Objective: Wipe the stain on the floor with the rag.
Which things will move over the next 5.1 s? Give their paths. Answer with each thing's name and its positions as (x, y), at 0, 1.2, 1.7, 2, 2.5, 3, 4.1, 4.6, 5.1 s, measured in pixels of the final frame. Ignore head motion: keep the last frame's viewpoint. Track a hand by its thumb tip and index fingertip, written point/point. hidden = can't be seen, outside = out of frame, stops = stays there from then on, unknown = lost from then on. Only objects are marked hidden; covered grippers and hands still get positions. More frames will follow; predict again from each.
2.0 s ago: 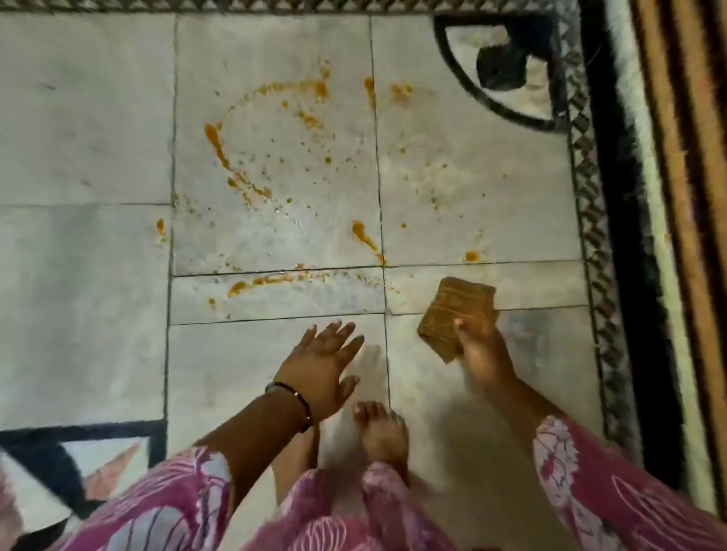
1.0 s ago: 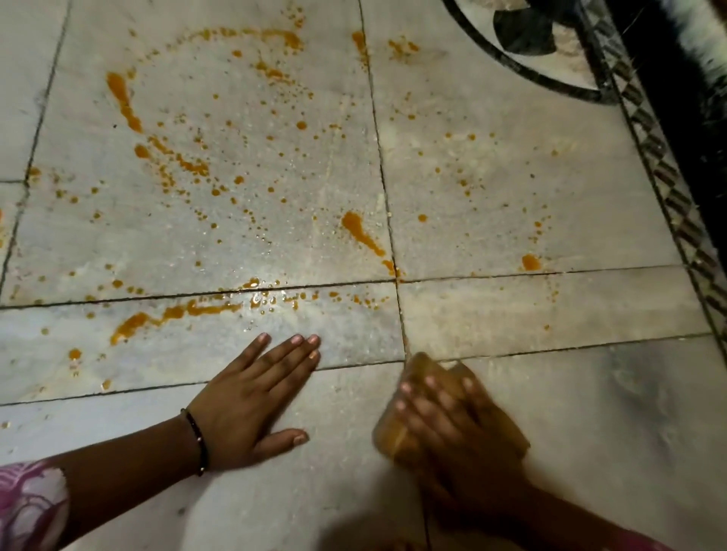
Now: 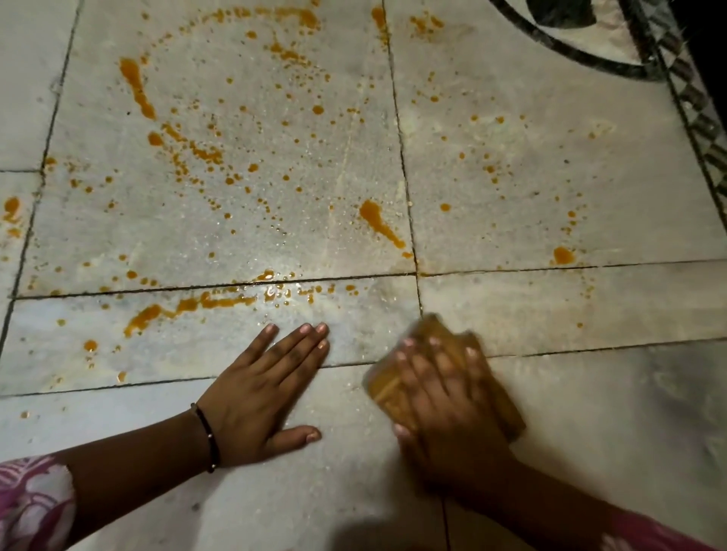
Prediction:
mustard-brown rag: (443, 386) (408, 317) (406, 296) (428, 378) (572, 399) (626, 366) (603, 312) (561, 313) (523, 331)
left hand: (321, 426)/(322, 343) (320, 427)/(313, 340) (318, 424)/(311, 340) (320, 423)/(310, 341) (374, 415)/(390, 332) (395, 393)/(428, 315) (393, 392)/(427, 314) (396, 393)/(429, 314) (344, 404)/(376, 344)
right hand: (395, 414)/(403, 353) (375, 324)/(361, 280) (371, 306)/(364, 265) (382, 398)/(382, 347) (535, 405)/(523, 360) (596, 355)/(599, 318) (569, 291)/(578, 260) (526, 308)/(517, 272) (488, 344)/(468, 309)

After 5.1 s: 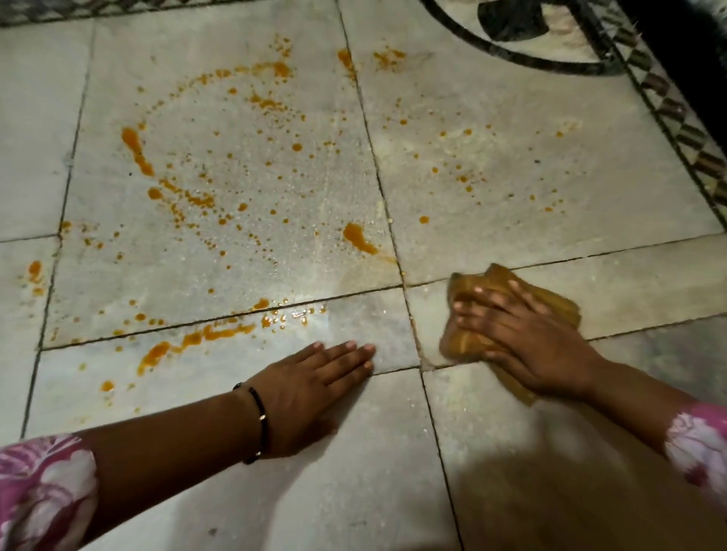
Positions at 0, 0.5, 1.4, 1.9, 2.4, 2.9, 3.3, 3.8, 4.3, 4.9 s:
mustard-brown rag: (509, 329) (350, 389) (381, 343) (390, 323) (389, 279) (384, 257) (316, 286) (313, 344) (321, 349) (312, 374)
left hand: (342, 419)/(369, 358) (221, 485)/(238, 419) (246, 431)/(212, 381) (249, 432)/(226, 377) (287, 441)/(257, 377) (286, 450)/(266, 377) (286, 448)/(266, 377) (280, 446)/(258, 377) (277, 445)/(256, 378) (248, 432)/(240, 374)
right hand: (476, 346)/(455, 314) (352, 431)/(309, 409) (343, 358)/(345, 315) (351, 327)/(360, 285) (350, 274)/(362, 239) (346, 251)/(354, 218) (276, 288)/(282, 252) (265, 355)/(273, 313) (274, 364)/(281, 317) (267, 388)/(271, 340)

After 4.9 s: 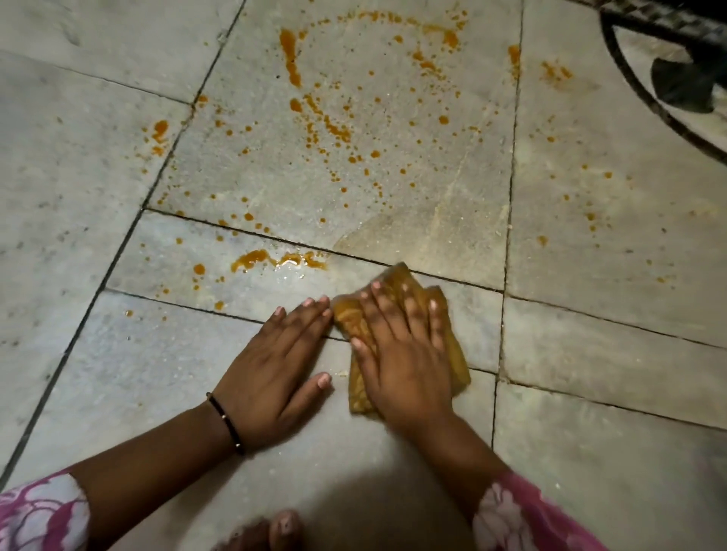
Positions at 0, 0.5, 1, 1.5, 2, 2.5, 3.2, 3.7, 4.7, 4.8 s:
mustard-brown rag: (400, 340) (279, 391) (348, 366) (425, 301) (456, 250) (409, 272) (331, 318) (265, 240) (250, 220) (299, 203)
left hand: (332, 369)/(331, 311) (156, 354)/(119, 307) (175, 348)/(124, 301) (264, 353)/(213, 289) (315, 353)/(279, 296) (295, 348)/(262, 288) (138, 404)/(39, 360) (136, 402)/(47, 359) (198, 313)/(137, 256) (197, 315)/(137, 258)
right hand: (355, 335)/(366, 292) (238, 423)/(226, 375) (302, 385)/(295, 336) (384, 302)/(385, 261) (425, 263)/(409, 227) (369, 270)/(366, 235) (287, 338)/(282, 293) (221, 252)/(213, 216) (207, 229)/(201, 195) (256, 207)/(257, 174)

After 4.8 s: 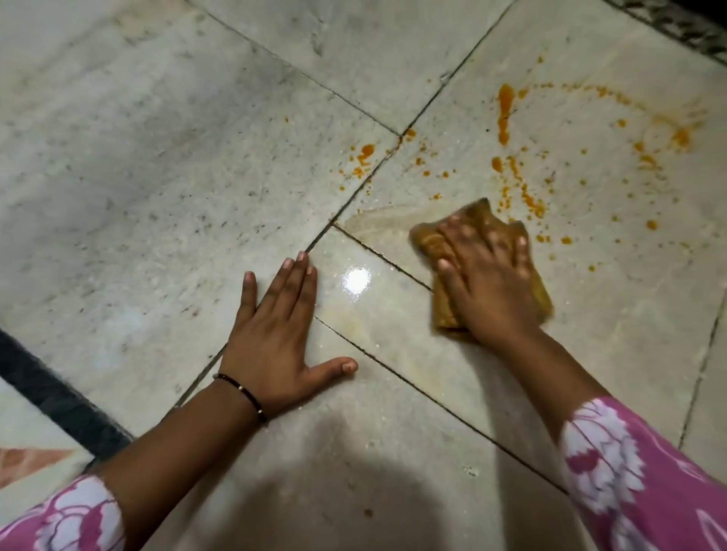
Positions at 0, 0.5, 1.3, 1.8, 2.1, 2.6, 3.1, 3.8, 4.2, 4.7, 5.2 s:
mustard-brown rag: (482, 269) (445, 278) (488, 281) (496, 253) (432, 355) (495, 385) (495, 306) (555, 341) (589, 310) outside outside
left hand: (359, 353)/(314, 269) (358, 350)/(315, 268) (352, 336)/(313, 268) (349, 333)/(313, 268) (349, 334)/(312, 265) (350, 336)/(313, 265) (416, 342)/(401, 273) (415, 340)/(401, 272) (446, 380)/(442, 293) (471, 369)/(529, 306) (660, 461)/(673, 359)
right hand: (440, 261)/(443, 223) (407, 275)/(404, 236) (446, 269)/(456, 224) (459, 239)/(471, 201) (384, 349)/(396, 302) (453, 398)/(447, 344) (457, 295)/(456, 258) (523, 355)/(502, 308) (546, 292)/(553, 255) outside (666, 475)/(661, 404)

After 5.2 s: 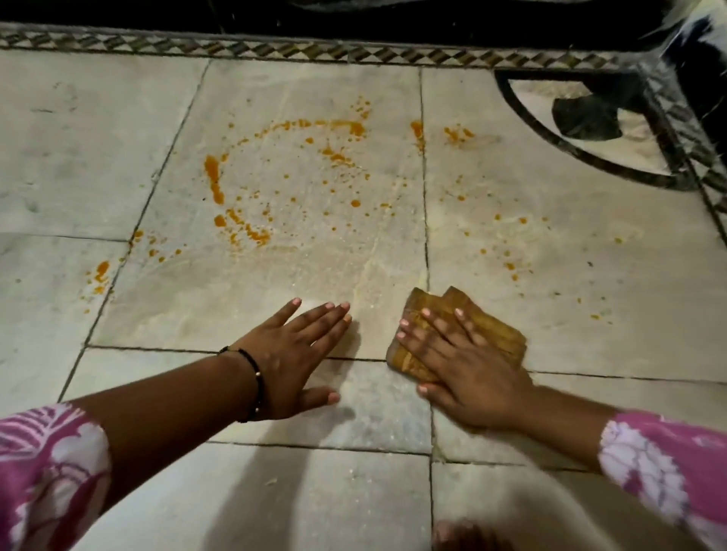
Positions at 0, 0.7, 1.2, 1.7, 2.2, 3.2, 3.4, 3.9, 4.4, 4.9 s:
mustard-brown rag: (457, 342) (478, 326) (508, 285) (610, 319) (642, 334) (531, 304) (559, 261) (653, 340) (649, 311) (595, 278)
left hand: (349, 393)/(355, 307) (441, 380)/(401, 313) (436, 378)/(399, 316) (477, 345)/(450, 277) (474, 345)/(446, 283) (472, 347)/(445, 283) (472, 345)/(444, 283) (490, 340)/(458, 274) (494, 332)/(467, 266) (495, 332)/(466, 267)
right hand: (416, 388)/(403, 333) (435, 345)/(436, 301) (469, 295)/(469, 254) (571, 306)/(584, 271) (612, 335)/(607, 294) (504, 309)/(494, 272) (523, 250)/(530, 221) (618, 333)/(618, 295) (614, 308)/(609, 271) (567, 285)/(556, 242)

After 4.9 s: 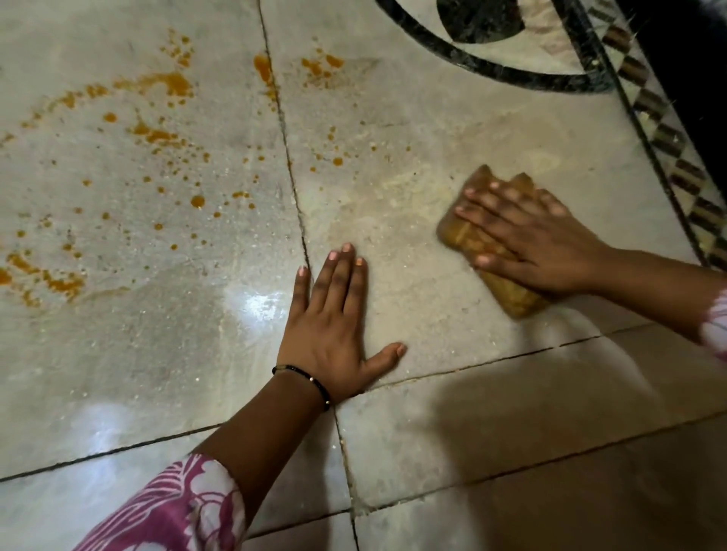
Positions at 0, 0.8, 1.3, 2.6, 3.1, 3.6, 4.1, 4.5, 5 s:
mustard-brown rag: (508, 240) (491, 198) (464, 228) (555, 247) (482, 268) (390, 221) (371, 135) (401, 144) (394, 189)
left hand: (403, 336)/(358, 257) (403, 335)/(358, 257) (402, 334)/(355, 257) (402, 333)/(353, 254) (403, 333)/(354, 254) (395, 347)/(331, 254) (309, 332)/(256, 253) stops
right hand: (477, 257)/(459, 199) (445, 196)/(455, 146) (429, 239)/(423, 187) (519, 229)/(523, 187) (438, 273)/(431, 220) (349, 237)/(337, 190) (323, 126)/(329, 90) (362, 138)/(355, 103) (351, 194)/(340, 153)

